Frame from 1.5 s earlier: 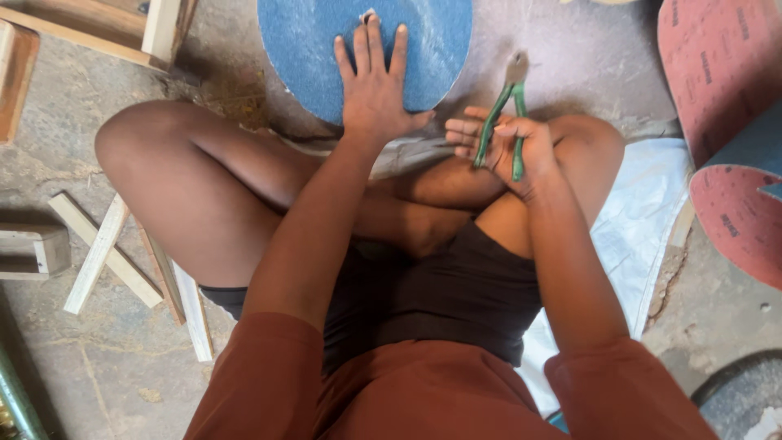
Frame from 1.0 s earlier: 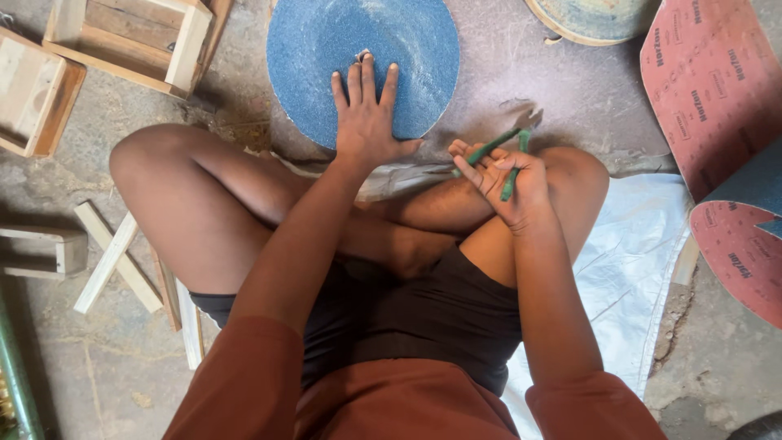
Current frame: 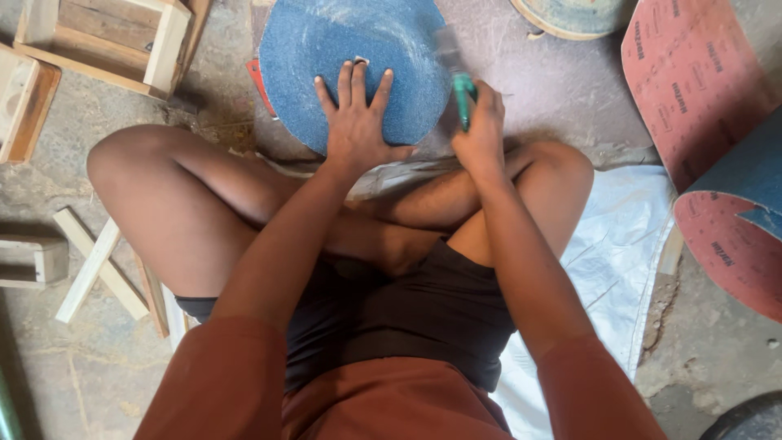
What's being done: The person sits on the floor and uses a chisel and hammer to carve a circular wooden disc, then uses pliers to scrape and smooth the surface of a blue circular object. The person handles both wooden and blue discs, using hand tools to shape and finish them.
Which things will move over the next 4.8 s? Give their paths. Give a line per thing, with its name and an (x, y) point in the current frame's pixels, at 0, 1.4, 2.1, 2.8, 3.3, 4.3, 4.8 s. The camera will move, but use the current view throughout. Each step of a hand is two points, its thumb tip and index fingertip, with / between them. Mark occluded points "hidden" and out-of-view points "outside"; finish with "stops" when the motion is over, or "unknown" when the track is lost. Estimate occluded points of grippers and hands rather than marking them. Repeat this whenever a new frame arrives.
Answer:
green-handled pliers: (461, 81) (448, 88) (451, 88) (498, 96) (548, 124) (533, 125) (507, 107)
left hand: (409, 153)/(385, 69) (402, 146)/(379, 62) (401, 147)/(379, 62) (396, 145)/(374, 62) (447, 157)/(408, 101) (373, 173)/(389, 81) (432, 129)/(384, 57)
right hand: (469, 120)/(480, 72) (461, 120)/(474, 95) (471, 136)/(468, 117) (504, 136)/(487, 120) (541, 134)/(535, 115) (532, 137)/(508, 106) (479, 150)/(487, 106)

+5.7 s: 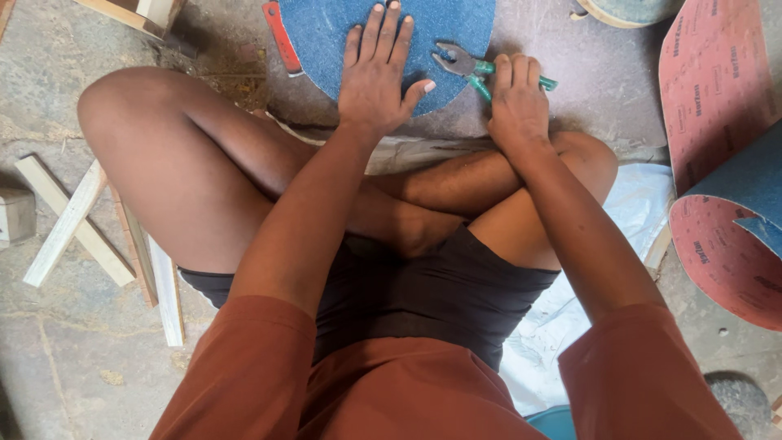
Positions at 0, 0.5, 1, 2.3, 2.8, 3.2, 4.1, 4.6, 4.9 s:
green-handled pliers: (479, 71) (474, 75) (471, 69) (506, 107) (474, 76) (478, 68) (454, 108) (528, 108) (521, 99)
blue sandpaper disc: (387, 22) (387, 26) (381, 15) (387, 26) (385, 27) (385, 26) (376, 25) (375, 31) (372, 40)
left hand: (434, 77)/(404, 14) (428, 71)/(405, 15) (422, 73)/(402, 14) (418, 76)/(404, 20) (416, 76)/(402, 20) (416, 76)/(399, 20) (413, 72)/(396, 14) (407, 76)/(392, 22) (400, 74)/(386, 20)
right hand: (505, 104)/(505, 56) (499, 110)/(504, 79) (493, 114)/(497, 77) (495, 153)/(487, 135) (504, 111)/(502, 73) (495, 114)/(500, 66) (459, 151)/(445, 132) (530, 125)/(501, 104) (527, 126)/(495, 94)

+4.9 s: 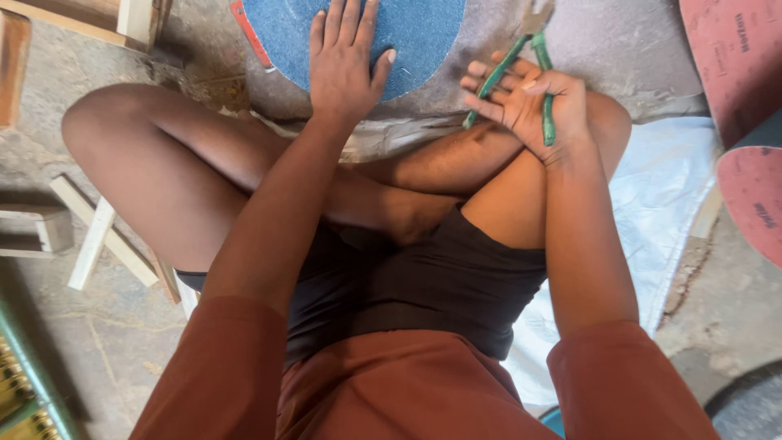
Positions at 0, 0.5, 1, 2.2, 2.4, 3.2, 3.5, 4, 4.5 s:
green-handled pliers: (524, 55) (582, 48) (584, 44) (480, 36) (476, 39) (471, 48) (476, 44) (474, 53) (480, 54)
blue sandpaper disc: (353, 18) (356, 30) (365, 16) (366, 34) (364, 34) (356, 25) (357, 28) (354, 24) (353, 11)
left hand: (391, 50)/outside (497, 135)/(482, 73) (331, 128)/(382, 23) (432, 91)/(394, 2) (430, 88)/outside (429, 89)/outside (427, 89)/(392, 2) (395, 49)/(386, 2) (394, 51)/(385, 1)
right hand: (532, 85)/(496, 54) (581, 63)/(559, 23) (580, 65)/(566, 30) (517, 70)/(501, 17) (513, 77)/(494, 22) (506, 85)/(499, 27) (514, 82)/(508, 23) (499, 89)/(502, 51) (518, 97)/(506, 72)

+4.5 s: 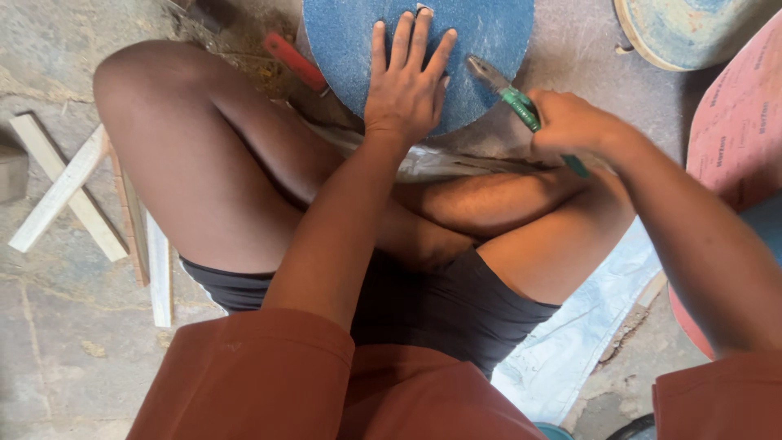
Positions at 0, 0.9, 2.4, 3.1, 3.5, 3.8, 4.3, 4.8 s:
green-handled pliers: (516, 101) (560, 149) (481, 87) (468, 86) (486, 100) (512, 102) (477, 78) (468, 81)
blue sandpaper disc: (418, 27) (428, 22) (393, 10) (386, 16) (392, 23) (390, 25) stops
left hand: (442, 75)/(449, 27) (449, 91)/(450, 32) (451, 116)/(425, 11) (453, 114)/(427, 10) (447, 115)/(427, 14) (446, 113)/(426, 12) (448, 110)/(423, 11) (448, 107)/(420, 7)
right hand: (541, 149)/(534, 123) (560, 161)/(538, 147) (498, 127)/(505, 76) (485, 130)/(497, 94) (485, 144)/(475, 124) (499, 151)/(492, 124) (490, 127)/(506, 79) (486, 124)/(499, 76)

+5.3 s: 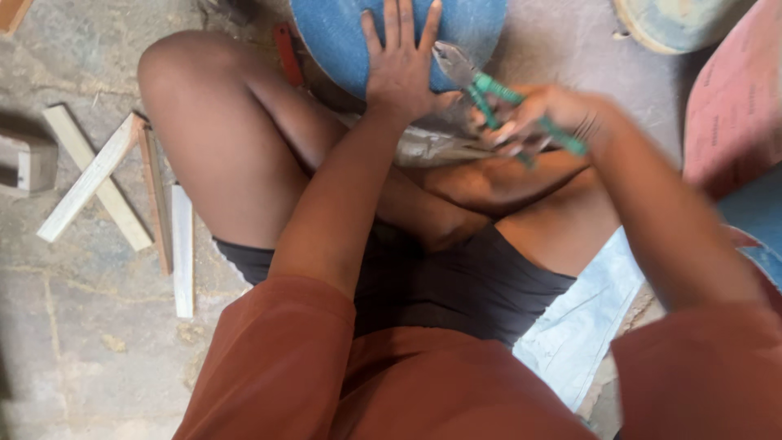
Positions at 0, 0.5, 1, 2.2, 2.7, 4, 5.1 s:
green-handled pliers: (486, 89) (573, 123) (578, 117) (583, 134) (579, 127) (582, 144) (544, 130)
blue sandpaper disc: (398, 15) (400, 7) outside (124, 435) hidden hidden hidden
bare wooden disc: hidden hidden outside outside outside (134, 85) outside
left hand: (456, 101)/(436, 2) (451, 105)/(431, 6) (478, 127)/(499, 11) (165, 339)/(109, 378) (222, 181)/(178, 141) (203, 148)/(180, 125) outside
right hand: (507, 131)/(481, 117) (576, 144)/(544, 105) (579, 127)/(561, 93) (582, 147)/(578, 128) (578, 139)/(571, 118) (535, 78)/(529, 79) (559, 112)/(549, 106)

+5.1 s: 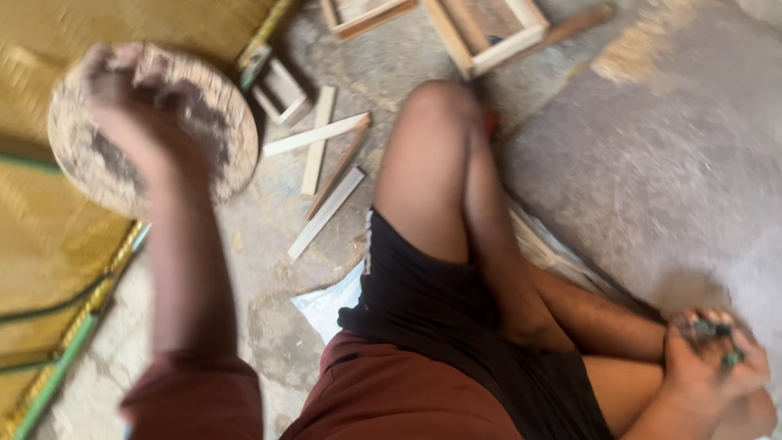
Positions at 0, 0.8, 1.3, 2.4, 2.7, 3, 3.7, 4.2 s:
green-handled pliers: (711, 336) outside outside outside (754, 281) (707, 264) (678, 265) (716, 298)
bare wooden disc: (154, 130) hidden hidden (289, 130) stops
worn beige and blue sanding disc: hidden outside outside (759, 178) (729, 147) (703, 145) (705, 146) (711, 144)
left hand: (82, 54)/(119, 33) outside outside (610, 253)/(688, 193) (631, 248)/(692, 174) (622, 251)/(680, 182) (623, 254)/(683, 184) (625, 254)/(686, 185)
right hand: (741, 330)/(732, 318) outside outside (729, 326)/(779, 319) (728, 305)/outside (706, 306)/(743, 266) (681, 300)/(694, 289) (690, 309)/(677, 283)

